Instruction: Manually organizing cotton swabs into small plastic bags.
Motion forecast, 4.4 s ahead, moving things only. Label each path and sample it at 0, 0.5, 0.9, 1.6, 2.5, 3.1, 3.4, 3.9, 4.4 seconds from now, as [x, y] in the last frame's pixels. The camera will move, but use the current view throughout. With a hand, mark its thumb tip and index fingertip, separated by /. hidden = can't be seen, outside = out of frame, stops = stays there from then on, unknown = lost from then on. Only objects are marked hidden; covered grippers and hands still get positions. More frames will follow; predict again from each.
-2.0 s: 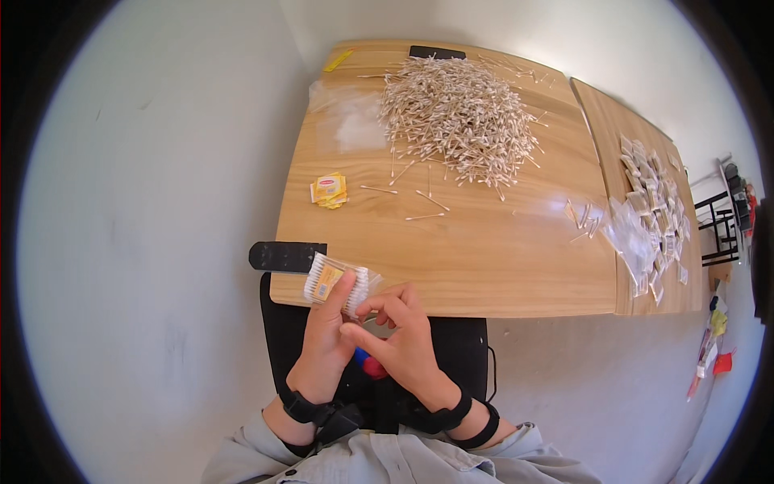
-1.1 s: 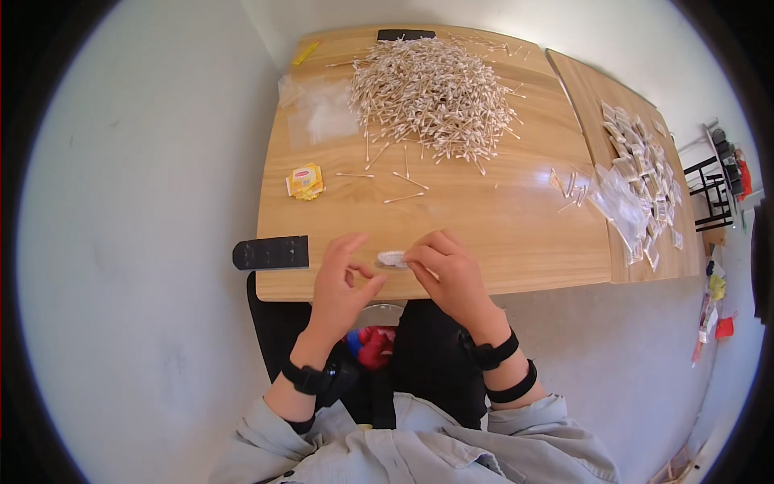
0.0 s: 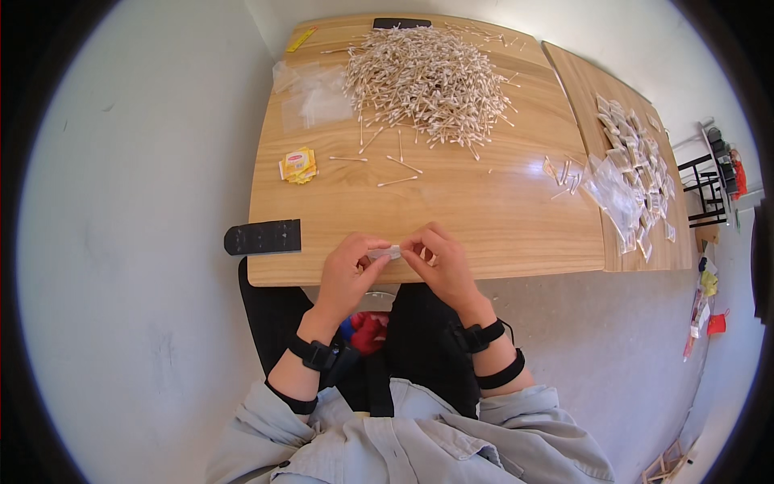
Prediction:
right hand: [406, 254]/[407, 247] [395, 243]/[389, 243] [399, 238]/[387, 242] [394, 256]/[392, 245] [391, 262]/[392, 246] [392, 262]/[396, 251] [395, 261]/[397, 250] stops

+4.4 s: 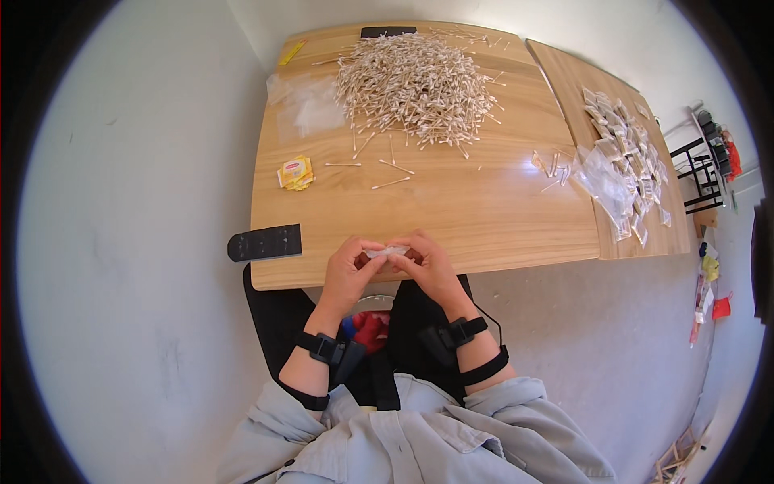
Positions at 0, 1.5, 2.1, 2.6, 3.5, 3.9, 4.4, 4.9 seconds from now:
small plastic bag of cotton swabs: [385, 253] [384, 259] [385, 260] [383, 262] [378, 266] [377, 270] [377, 263] [382, 263]
left hand: [382, 258]/[380, 251] [372, 260]/[371, 256] [369, 264]/[369, 259] [376, 265]/[375, 260] [381, 270]/[376, 263] [381, 275]/[378, 266] [378, 272]/[375, 261] [379, 270]/[376, 259]

